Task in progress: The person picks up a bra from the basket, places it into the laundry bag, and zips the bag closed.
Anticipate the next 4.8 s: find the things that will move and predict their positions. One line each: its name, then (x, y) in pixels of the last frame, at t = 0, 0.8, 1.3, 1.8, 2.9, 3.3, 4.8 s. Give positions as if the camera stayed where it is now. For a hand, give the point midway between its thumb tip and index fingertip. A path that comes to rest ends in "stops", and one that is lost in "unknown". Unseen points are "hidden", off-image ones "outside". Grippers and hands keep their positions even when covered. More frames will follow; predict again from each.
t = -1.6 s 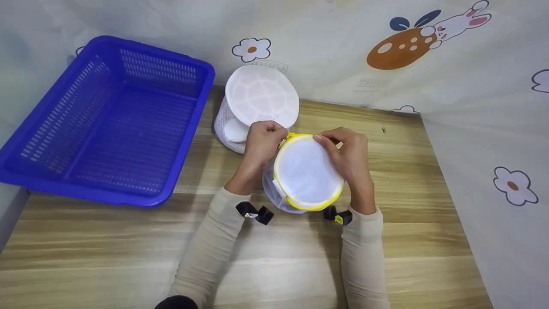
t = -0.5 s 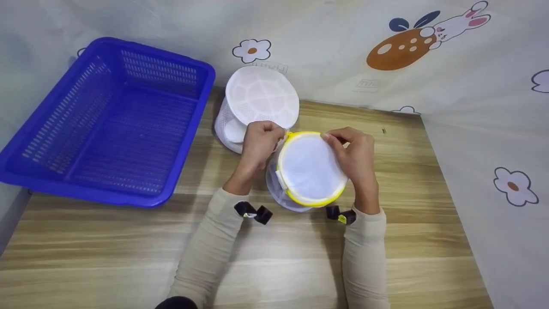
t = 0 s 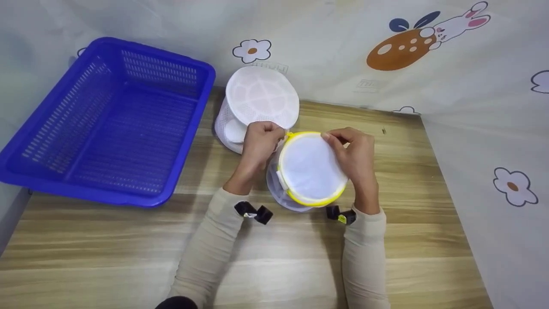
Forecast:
right hand: (323, 137) (317, 137) (303, 144) (298, 143) (300, 143) (302, 142) (308, 137)

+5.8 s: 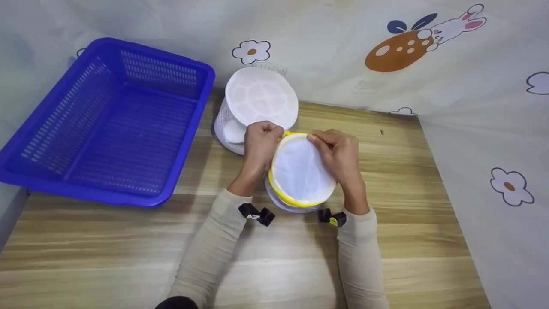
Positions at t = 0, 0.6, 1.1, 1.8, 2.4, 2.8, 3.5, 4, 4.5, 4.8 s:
yellow-rimmed mesh laundry bag: (301, 172) (304, 170) (306, 169) (307, 167) (307, 167) (309, 164) (311, 164) (313, 162) (322, 150) (327, 137)
left hand: (277, 136) (276, 137) (275, 136) (274, 138) (274, 137) (272, 136) (274, 140) (279, 135) (279, 138) (276, 149)
right hand: (307, 138) (310, 137) (314, 135) (316, 135) (317, 133) (322, 131) (324, 130) (329, 131) (337, 123) (343, 111)

